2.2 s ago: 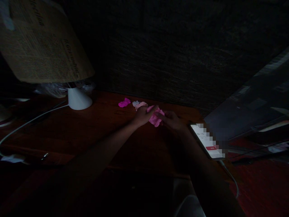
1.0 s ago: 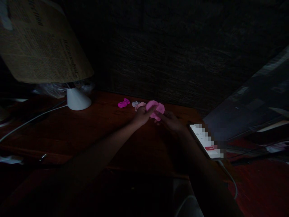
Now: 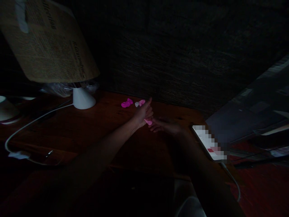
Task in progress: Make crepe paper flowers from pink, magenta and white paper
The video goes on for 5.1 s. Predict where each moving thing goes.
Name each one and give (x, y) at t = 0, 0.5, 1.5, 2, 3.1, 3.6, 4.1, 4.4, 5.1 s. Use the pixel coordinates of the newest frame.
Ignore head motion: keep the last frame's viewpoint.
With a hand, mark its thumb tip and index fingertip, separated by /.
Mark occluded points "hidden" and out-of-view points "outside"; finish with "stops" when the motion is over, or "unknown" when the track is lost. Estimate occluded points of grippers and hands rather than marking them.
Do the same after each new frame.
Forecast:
pink crepe paper piece: (148, 121) (154, 120) (159, 114) (156, 115) (157, 114) (159, 111) (159, 116) stops
left hand: (152, 95)/(146, 110) (161, 102)/(163, 117) (161, 104)/(162, 110) (160, 103)/(164, 106) (158, 102)/(159, 103) (160, 103)/(158, 108) (163, 111)/(157, 116) (163, 109)/(161, 111) (159, 106)/(158, 109)
right hand: (152, 119)/(149, 123) (150, 118)/(149, 126) (153, 112)/(154, 122) (154, 113)/(149, 117) (155, 111)/(150, 114) (157, 110)/(153, 113) (155, 115)/(152, 119) (153, 115)/(151, 121) (155, 112)/(157, 120)

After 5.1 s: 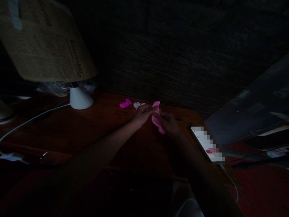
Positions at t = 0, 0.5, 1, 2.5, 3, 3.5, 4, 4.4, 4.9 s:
pink crepe paper piece: (157, 118) (153, 121) (157, 117) (162, 118) (156, 111) (157, 111) (153, 107) (151, 112) (153, 110)
left hand: (158, 107)/(156, 110) (158, 107)/(157, 109) (158, 106)/(154, 113) (163, 116)/(160, 120) (155, 107)/(153, 112) (159, 107)/(160, 113) (158, 106)/(160, 110) (156, 106)/(156, 106) (157, 106)/(158, 110)
right hand: (154, 113)/(155, 121) (152, 114)/(151, 120) (157, 110)/(155, 114) (162, 106)/(161, 114) (155, 114)/(153, 120) (154, 114)/(152, 119) (153, 113)/(150, 122) (152, 114)/(148, 121) (156, 112)/(152, 120)

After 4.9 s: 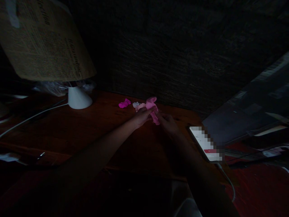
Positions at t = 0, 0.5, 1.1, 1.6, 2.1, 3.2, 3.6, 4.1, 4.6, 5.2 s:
pink crepe paper piece: (153, 110) (155, 112) (152, 108) (154, 108) (157, 106) (153, 110) (154, 107) (158, 113) (160, 117) (159, 114)
left hand: (157, 106)/(157, 110) (158, 105)/(157, 115) (156, 106)/(154, 117) (159, 108)/(157, 118) (157, 106)/(157, 115) (152, 105)/(152, 110) (156, 106)/(155, 112) (156, 111)/(157, 115) (156, 113)/(155, 118) (158, 108)/(152, 117)
right hand: (155, 112)/(152, 120) (156, 111)/(153, 120) (154, 114)/(151, 120) (154, 116)/(152, 120) (154, 112)/(151, 120) (153, 113)/(148, 118) (156, 111)/(153, 118) (157, 115)/(156, 119) (160, 109)/(160, 120) (161, 108)/(161, 121)

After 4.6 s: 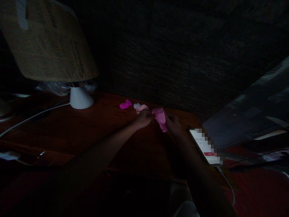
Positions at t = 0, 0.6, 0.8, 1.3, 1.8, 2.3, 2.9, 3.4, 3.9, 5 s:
left hand: (156, 115)/(155, 120) (158, 110)/(152, 119) (158, 109)/(153, 118) (162, 117)/(158, 122) (165, 120)/(160, 127) (162, 115)/(157, 122) (163, 115)/(157, 125) (160, 111)/(156, 124) (157, 108)/(159, 119) (159, 108)/(156, 121)
right hand: (161, 111)/(160, 121) (162, 110)/(161, 123) (161, 111)/(160, 122) (162, 110)/(164, 123) (164, 109)/(166, 121) (160, 111)/(162, 122) (162, 109)/(160, 124) (161, 110)/(160, 123) (156, 116)/(157, 124) (151, 123)/(150, 128)

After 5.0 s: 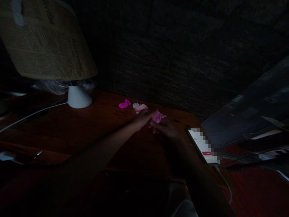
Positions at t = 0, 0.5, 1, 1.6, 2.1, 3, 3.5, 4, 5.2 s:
pink crepe paper piece: (158, 118) (157, 115) (157, 121) (159, 119) (160, 118) (159, 123) (158, 119) (160, 119) (160, 129)
left hand: (159, 108)/(156, 120) (157, 107)/(152, 117) (159, 113)/(155, 120) (161, 116)/(155, 123) (160, 113)/(155, 121) (162, 118)/(160, 121) (163, 121)/(153, 125) (163, 115)/(160, 119) (165, 120)/(160, 123)
right hand: (150, 123)/(149, 128) (152, 121)/(148, 126) (162, 110)/(155, 117) (162, 109)/(158, 117) (161, 110)/(160, 119) (164, 108)/(154, 116) (161, 111)/(159, 116) (163, 110)/(163, 116) (163, 111)/(162, 115)

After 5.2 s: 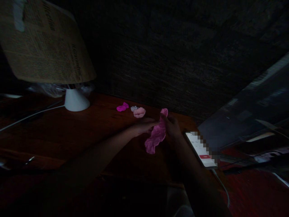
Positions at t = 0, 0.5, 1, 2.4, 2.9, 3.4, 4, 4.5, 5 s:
pink crepe paper piece: (157, 133) (154, 135) (151, 136) (152, 134) (153, 134) (153, 134) (153, 135) (154, 135) (153, 132)
left hand: (162, 123)/(158, 127) (161, 126)/(155, 129) (160, 125)/(155, 129) (158, 116)/(155, 119) (157, 115)/(153, 119) (156, 113)/(156, 113) (156, 114)/(155, 112) (156, 115)/(154, 113) (155, 116)/(154, 112)
right hand: (161, 114)/(160, 119) (159, 115)/(160, 118) (160, 114)/(160, 119) (157, 116)/(156, 114) (156, 117)/(156, 116) (158, 116)/(158, 114) (156, 117)/(155, 113) (155, 118)/(156, 114) (158, 115)/(157, 115)

